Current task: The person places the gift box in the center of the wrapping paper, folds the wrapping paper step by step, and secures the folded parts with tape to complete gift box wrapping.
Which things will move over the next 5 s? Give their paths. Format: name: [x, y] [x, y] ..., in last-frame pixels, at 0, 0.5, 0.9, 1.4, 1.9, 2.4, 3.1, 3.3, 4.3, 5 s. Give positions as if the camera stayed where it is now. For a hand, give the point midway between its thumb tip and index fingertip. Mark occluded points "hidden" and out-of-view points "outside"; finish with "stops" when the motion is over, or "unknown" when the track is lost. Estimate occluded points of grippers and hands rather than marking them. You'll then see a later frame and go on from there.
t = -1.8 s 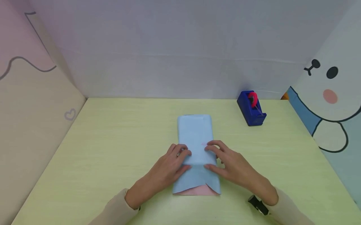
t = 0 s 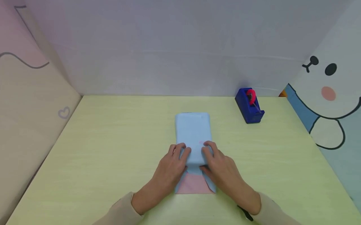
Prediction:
left hand: [185, 157] [187, 153] [188, 153] [189, 151] [191, 151] [191, 151] [193, 154] [193, 154] [200, 159] [200, 158]
right hand: [201, 160] [203, 161] [205, 157] [207, 156] [208, 158] [208, 160] [211, 176] [209, 172] [211, 175] [205, 172]

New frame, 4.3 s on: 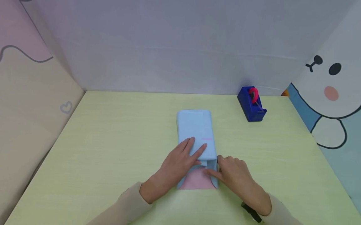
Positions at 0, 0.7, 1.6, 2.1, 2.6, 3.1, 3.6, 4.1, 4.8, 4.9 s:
left hand: [202, 156] [202, 155] [201, 155] [199, 153] [197, 148] stops
right hand: [213, 172] [207, 169] [208, 172] [214, 168] [215, 169] [209, 172] [204, 172] [203, 172] [200, 171] [199, 171]

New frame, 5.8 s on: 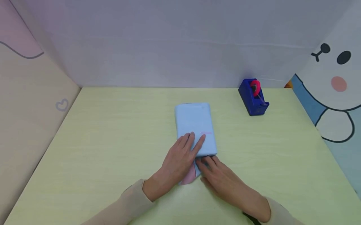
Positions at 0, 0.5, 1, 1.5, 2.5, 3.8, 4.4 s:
left hand: [197, 144] [197, 144] [197, 144] [198, 144] [194, 142] [180, 149] [176, 168]
right hand: [198, 169] [200, 177] [200, 187] [202, 174] [203, 148] stops

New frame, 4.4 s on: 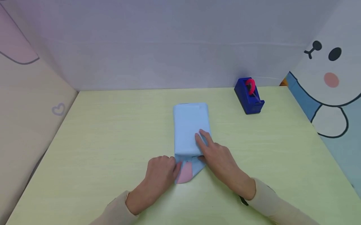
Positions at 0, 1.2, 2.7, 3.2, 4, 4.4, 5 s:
left hand: [173, 167] [185, 168] [191, 166] [189, 165] [192, 170] [195, 170] [194, 174]

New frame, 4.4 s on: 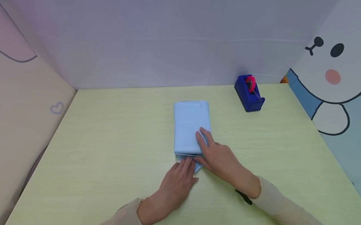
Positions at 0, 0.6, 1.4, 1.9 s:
left hand: [195, 169] [194, 173] [189, 170] [186, 174]

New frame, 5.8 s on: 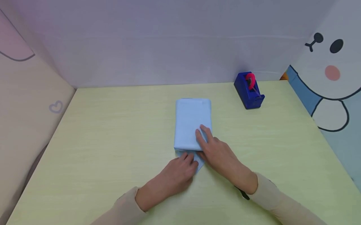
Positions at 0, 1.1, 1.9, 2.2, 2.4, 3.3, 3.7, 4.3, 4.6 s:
left hand: [190, 169] [197, 171] [194, 164] [192, 168] [192, 170] [193, 157] [191, 153] [187, 140] [187, 139]

